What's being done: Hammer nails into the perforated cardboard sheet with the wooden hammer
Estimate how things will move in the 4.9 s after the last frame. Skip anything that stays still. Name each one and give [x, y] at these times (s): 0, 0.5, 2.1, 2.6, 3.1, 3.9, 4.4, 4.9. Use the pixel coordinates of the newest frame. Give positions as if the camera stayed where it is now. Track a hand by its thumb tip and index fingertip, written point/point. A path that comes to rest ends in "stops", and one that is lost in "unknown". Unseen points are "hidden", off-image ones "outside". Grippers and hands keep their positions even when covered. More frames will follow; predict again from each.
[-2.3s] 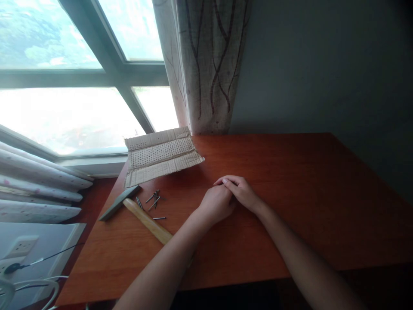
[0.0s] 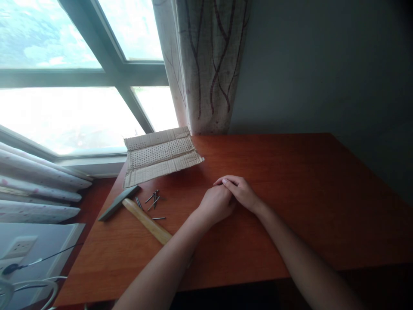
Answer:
wooden-handled hammer: [143, 219] [143, 219] [143, 219] [137, 220] [172, 190] [277, 179] [277, 181] [276, 184]
left hand: [231, 198]/[233, 194] [232, 198]/[235, 194] [194, 227]/[201, 226] [146, 234]/[146, 226] [214, 291]/[227, 294] [152, 210]/[152, 204] [125, 170]/[122, 166] [133, 154]/[144, 157]
right hand: [223, 181]/[215, 186] [224, 180]/[216, 185] [197, 219]/[195, 221] [154, 251]/[153, 235] [199, 233]/[193, 207] [281, 196]/[282, 184] [281, 197]/[283, 185] [259, 171]/[258, 166]

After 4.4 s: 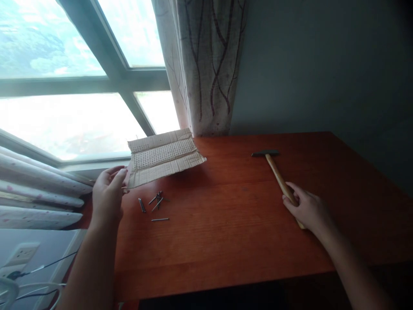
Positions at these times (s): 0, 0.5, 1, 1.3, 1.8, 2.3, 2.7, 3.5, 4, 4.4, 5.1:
perforated cardboard sheet: [164, 156] [164, 155] [164, 155] [173, 157] [227, 183] [234, 199] [233, 200] [230, 192] [227, 193] stops
left hand: [129, 171]/[126, 167] [137, 156]/[148, 159] [145, 162]/[150, 157] [154, 163]/[159, 158] [202, 181]/[206, 176] [208, 197]/[211, 192] [205, 196]/[209, 188] [202, 185]/[204, 175] [188, 181]/[187, 172] [216, 195]/[220, 189] [166, 198]/[167, 192]
right hand: [284, 195]/[286, 184] [262, 169]/[260, 165] [192, 145]/[185, 148] [199, 150]/[190, 153] [257, 182]/[246, 187] [265, 198]/[254, 202] [268, 195]/[256, 192] [260, 181]/[252, 175] [262, 178]/[258, 171] [229, 189]/[221, 178] [227, 192]/[219, 180]

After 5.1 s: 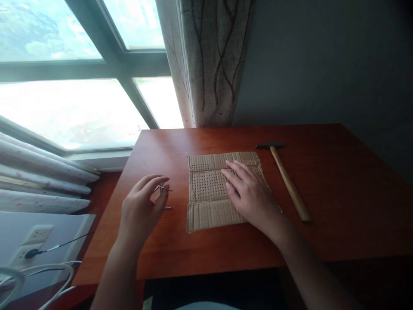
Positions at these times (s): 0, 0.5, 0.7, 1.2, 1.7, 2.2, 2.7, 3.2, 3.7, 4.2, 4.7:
left hand: [167, 188]/[168, 183] [141, 200]/[144, 194] [142, 198]/[145, 197] [139, 199]/[141, 199] [146, 193]/[145, 194] [156, 188]/[154, 189] [160, 195]/[159, 197] [157, 197]/[154, 198] [154, 197]/[152, 198] [154, 192]/[152, 195] [170, 188]/[167, 188]

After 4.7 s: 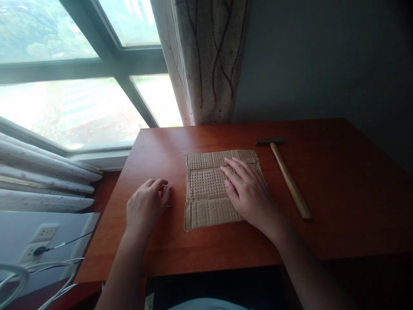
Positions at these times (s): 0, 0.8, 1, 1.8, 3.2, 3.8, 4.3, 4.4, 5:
bunch of metal nails: [163, 187] [160, 185] [160, 185] [157, 186] [168, 175] stops
single metal nail: [168, 206] [168, 206] [168, 206] hidden hidden [151, 193] hidden hidden hidden
left hand: [169, 186]/[167, 187] [164, 193]/[161, 194] [162, 195]/[160, 197] [160, 188]/[154, 184] [168, 175]/[168, 175] [150, 195]/[149, 195] [166, 182]/[165, 185] [168, 180]/[166, 183] [162, 185]/[161, 188]

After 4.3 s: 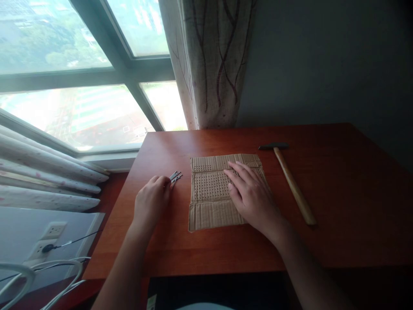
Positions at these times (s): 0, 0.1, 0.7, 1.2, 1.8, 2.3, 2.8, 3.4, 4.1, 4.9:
left hand: [171, 184]/[170, 186] [173, 181]/[171, 185] [168, 187]/[166, 190] [156, 195]/[158, 191] [161, 190]/[156, 191] [173, 207]/[172, 207] [173, 188]/[172, 193] [176, 182]/[174, 186] [177, 180]/[175, 175] [177, 179]/[176, 175]
right hand: [232, 184]/[224, 172] [232, 184]/[224, 172] [232, 184]/[224, 171] [232, 184]/[223, 171] [232, 184]/[224, 171] [233, 184]/[225, 172] [232, 184]/[224, 171] [232, 184]/[224, 171] [232, 184]/[224, 171] [227, 175]/[219, 165]

